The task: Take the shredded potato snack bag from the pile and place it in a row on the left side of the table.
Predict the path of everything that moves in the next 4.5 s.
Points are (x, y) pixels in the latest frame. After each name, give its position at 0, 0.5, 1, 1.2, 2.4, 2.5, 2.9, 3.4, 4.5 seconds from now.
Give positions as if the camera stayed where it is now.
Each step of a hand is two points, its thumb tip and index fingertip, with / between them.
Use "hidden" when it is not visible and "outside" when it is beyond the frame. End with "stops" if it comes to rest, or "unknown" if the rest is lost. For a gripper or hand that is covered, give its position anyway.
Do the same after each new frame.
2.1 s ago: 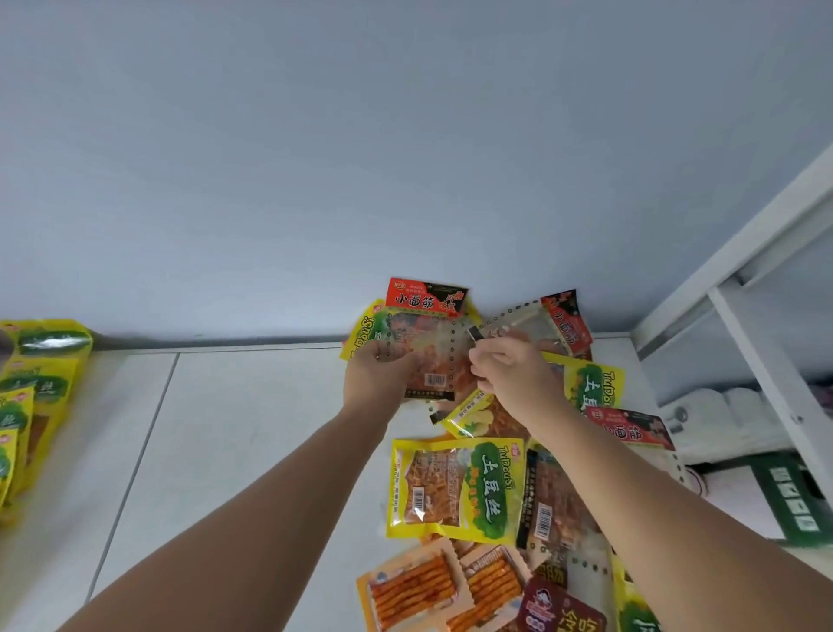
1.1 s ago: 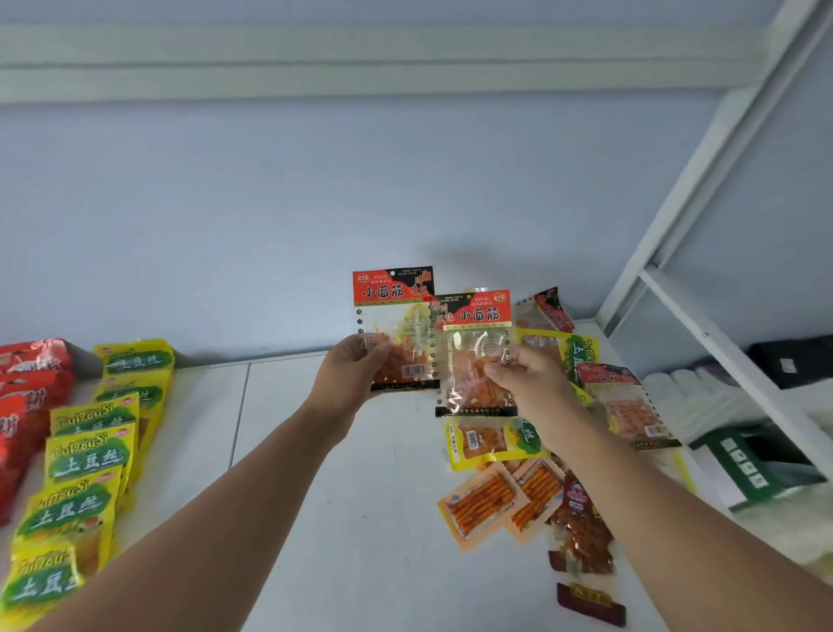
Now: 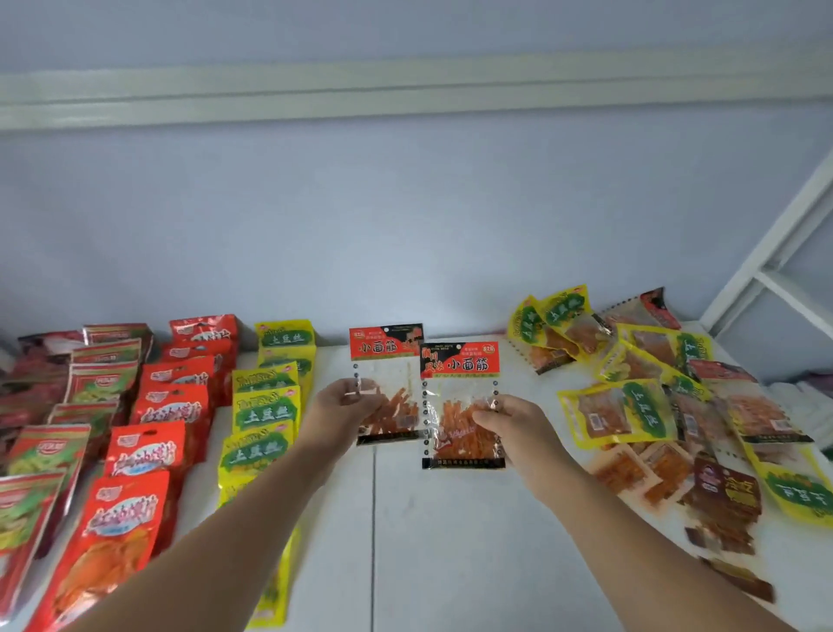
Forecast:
clear gluten snack pack with red and black top: (387, 383) (360, 330) (361, 318) stops
clear gluten snack pack with red and black top: (462, 404) (376, 381) (361, 362) stops
left hand: (380, 399)/(376, 391) (335, 353)/(344, 353) (334, 333)/(341, 344) (333, 327)/(345, 350) (487, 392)/(487, 382) (520, 401)/(519, 392) (633, 441)/(626, 435) (553, 374)/(545, 375) (548, 371)/(542, 368)
right hand: (473, 414)/(470, 417) (387, 391)/(386, 390) (373, 367)/(379, 369) (372, 363)/(385, 356) (552, 427)/(552, 420) (588, 437)/(587, 431) (724, 501)/(713, 490) (701, 455)/(694, 449) (655, 308)/(667, 309)

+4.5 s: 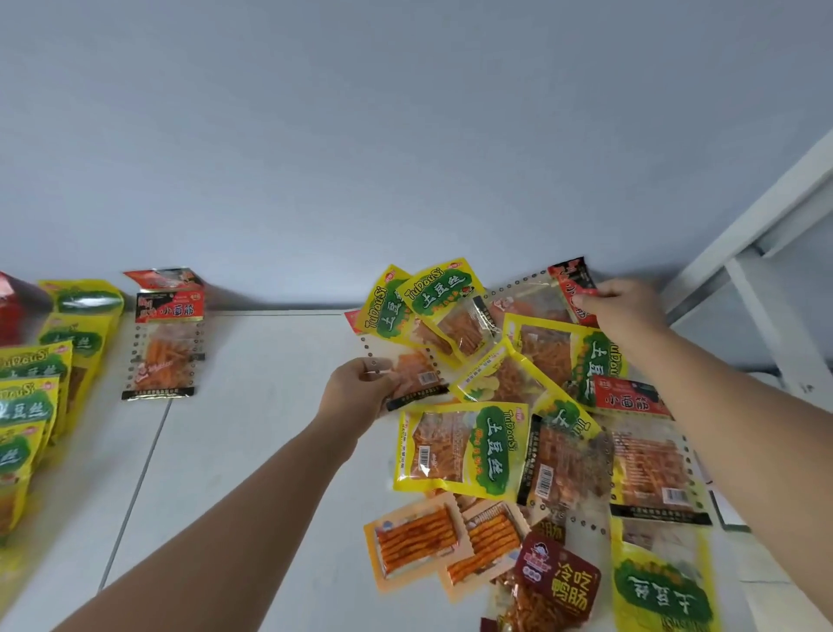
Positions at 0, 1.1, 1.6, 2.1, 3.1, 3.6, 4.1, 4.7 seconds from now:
clear gluten snack pack with red and black top: (401, 366) (326, 354) (255, 392) (127, 485) (161, 365) (165, 344) (172, 328) (172, 328)
clear gluten snack pack with red and black top: (543, 297) (502, 274) (379, 395) (205, 508) (158, 444) (182, 424) (181, 405) (180, 406)
left hand: (394, 376)/(391, 369) (301, 396)/(305, 381) (210, 447)/(216, 431) (63, 566)/(70, 549) (107, 406)/(105, 405) (110, 381)/(121, 381) (97, 380)/(113, 379) (89, 393)/(96, 372)
right hand: (571, 295)/(582, 301) (538, 243)/(526, 226) (406, 360)/(379, 349) (167, 504)/(136, 498) (135, 402)/(121, 402) (167, 365)/(168, 359) (162, 344)/(161, 338) (168, 350)/(188, 335)

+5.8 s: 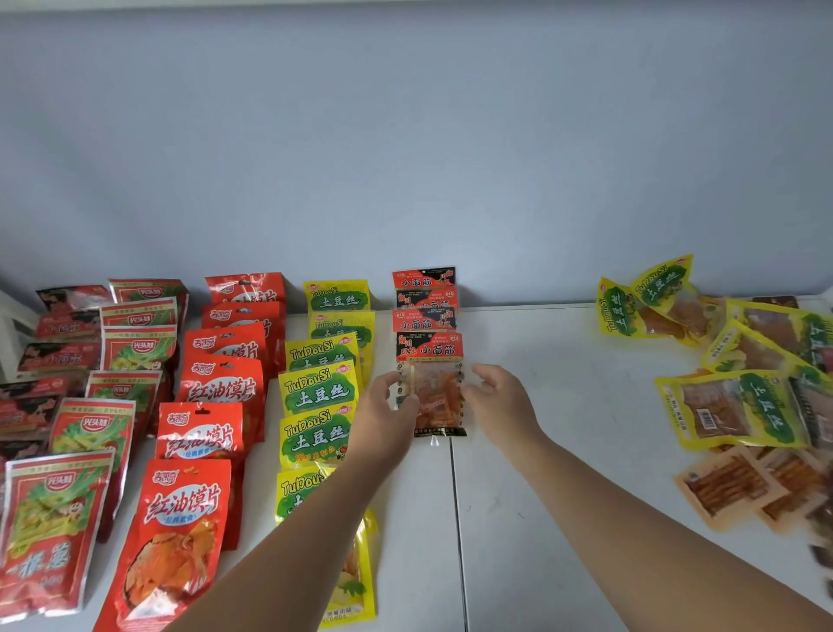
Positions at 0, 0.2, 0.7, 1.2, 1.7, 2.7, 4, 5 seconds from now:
yellow shredded potato snack bag: (778, 328) (778, 328) (778, 328) (778, 328) (778, 328) (778, 328) (726, 238) (727, 425)
yellow shredded potato snack bag: (761, 356) (761, 356) (761, 356) (761, 356) (761, 356) (768, 363) (753, 305) (788, 473)
left hand: (413, 392)/(399, 370) (413, 374)/(401, 358) (535, 431)/(529, 408) outside/(817, 553) outside (792, 356)/(761, 332) (767, 291)/(729, 284) (743, 462)/(753, 472)
right hand: (466, 381)/(471, 363) (490, 384)/(500, 365) (622, 454)/(633, 437) outside outside outside outside (804, 502)/(797, 495)

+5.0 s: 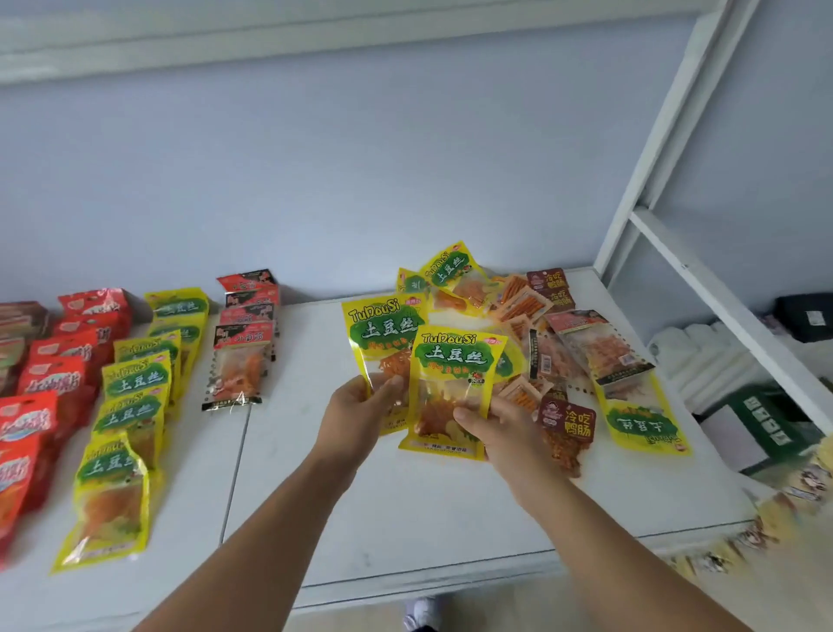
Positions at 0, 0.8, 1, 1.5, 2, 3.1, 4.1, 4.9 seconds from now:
yellow shredded potato snack bag: (388, 354) (97, 485) (26, 503) (194, 382) (302, 311) (319, 278) stops
yellow shredded potato snack bag: (452, 391) (183, 492) (118, 501) (252, 395) (340, 331) (322, 306) stops
yellow shredded potato snack bag: (509, 354) (509, 354) (509, 354) (509, 354) (509, 354) (509, 354) (509, 354) (476, 364)
left hand: (396, 381)/(408, 389) (106, 514)/(111, 515) (45, 530)/(43, 524) (190, 402)/(196, 407) (289, 321)/(294, 314) (295, 309)/(297, 300) (390, 418)/(395, 402) (473, 374)/(447, 332)
right hand: (455, 410)/(452, 406) (193, 509)/(192, 511) (130, 517)/(121, 518) (263, 414)/(261, 412) (347, 348)/(345, 347) (350, 332)/(361, 327) (454, 444)/(461, 437) (484, 290)/(488, 286)

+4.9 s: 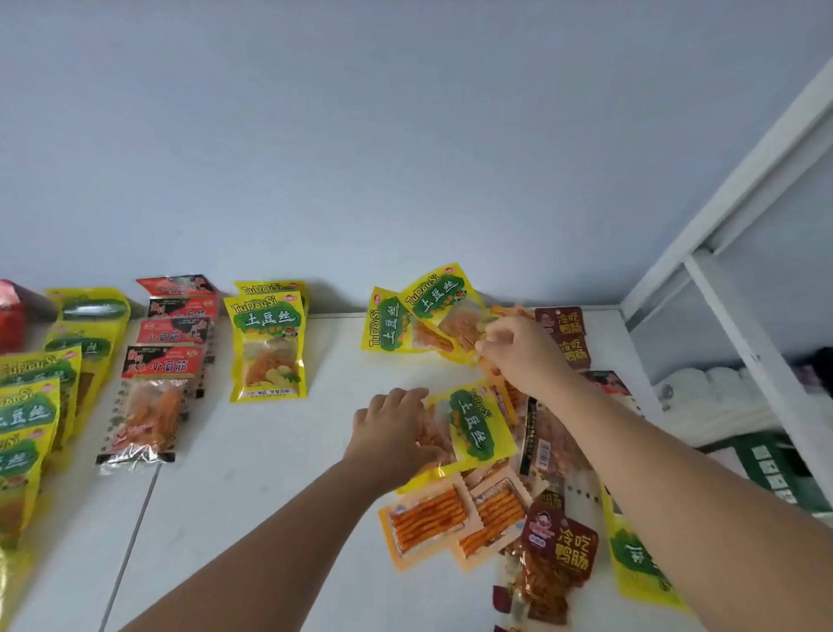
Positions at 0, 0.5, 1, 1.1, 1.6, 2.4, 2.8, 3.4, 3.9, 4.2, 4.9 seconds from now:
yellow shredded potato snack bag: (456, 433) (446, 424) (418, 416) (412, 410) (359, 393) (245, 384) (264, 357) stops
yellow shredded potato snack bag: (452, 310) (444, 314) (442, 307) (446, 296) (449, 267) (270, 420) (243, 429) (238, 423) stops
yellow shredded potato snack bag: (638, 554) (638, 554) (638, 554) (638, 554) (638, 554) (638, 554) (638, 554) (638, 554) (638, 554) (638, 554) (656, 543)
left hand: (449, 450)/(424, 384) (439, 438)/(416, 397) (422, 426)/(396, 405) (413, 420)/(393, 402) (351, 396)/(342, 385) (226, 399)/(240, 391) (219, 387)/(228, 379) (211, 404)/(211, 376) (319, 447)/(326, 417) (436, 499)/(438, 468) (549, 583)/(544, 553)
right hand: (477, 341)/(483, 331) (445, 337)/(476, 308) (452, 324)/(468, 300) (455, 316)/(470, 304) (458, 288)/(475, 290) (276, 431)/(277, 431) (249, 435)/(264, 429) (268, 440)/(303, 426) (353, 492)/(368, 478) (481, 557)/(496, 535) (663, 566)/(662, 579)

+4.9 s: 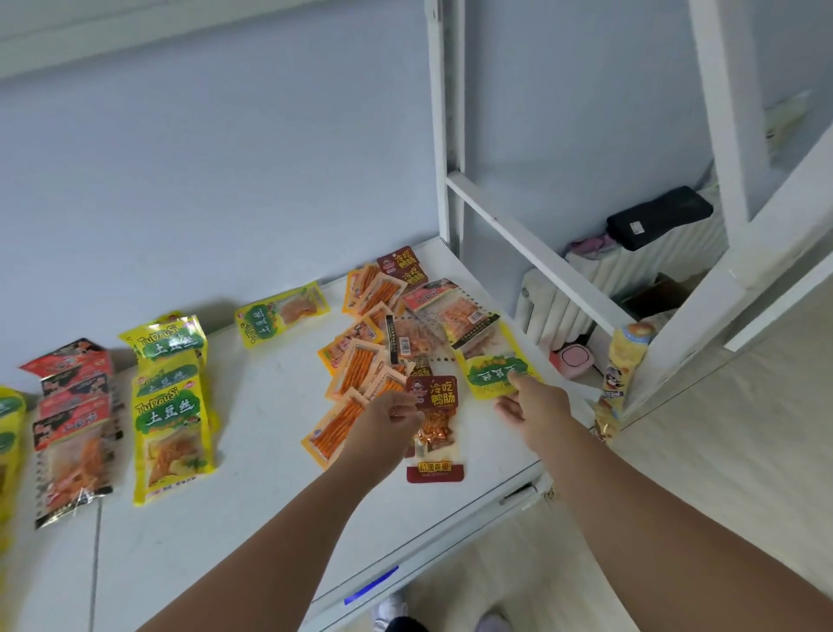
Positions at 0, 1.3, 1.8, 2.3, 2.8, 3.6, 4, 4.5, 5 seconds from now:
yellow shredded potato snack bag: (493, 364) (276, 345) (193, 359) (209, 364) (204, 390) (172, 409) (164, 462) (150, 463) (144, 433)
yellow shredded potato snack bag: (282, 313) (282, 313) (277, 312) (299, 326) (308, 347) (263, 308) (276, 374) (236, 464) (193, 502)
left hand: (419, 410)/(416, 399) (289, 361)/(286, 357) (203, 370)/(205, 375) (216, 375)/(217, 379) (208, 403)/(209, 406) (168, 425)/(172, 423) (158, 474)/(160, 468) (150, 485)/(161, 478) (117, 498)/(135, 469)
right hand: (505, 377)/(509, 386) (255, 300)/(261, 298) (274, 308)/(272, 313) (285, 329)/(290, 322) (288, 364)/(315, 322) (261, 324)/(269, 323) (263, 401)/(267, 388) (223, 498)/(222, 485) (174, 516)/(210, 476)

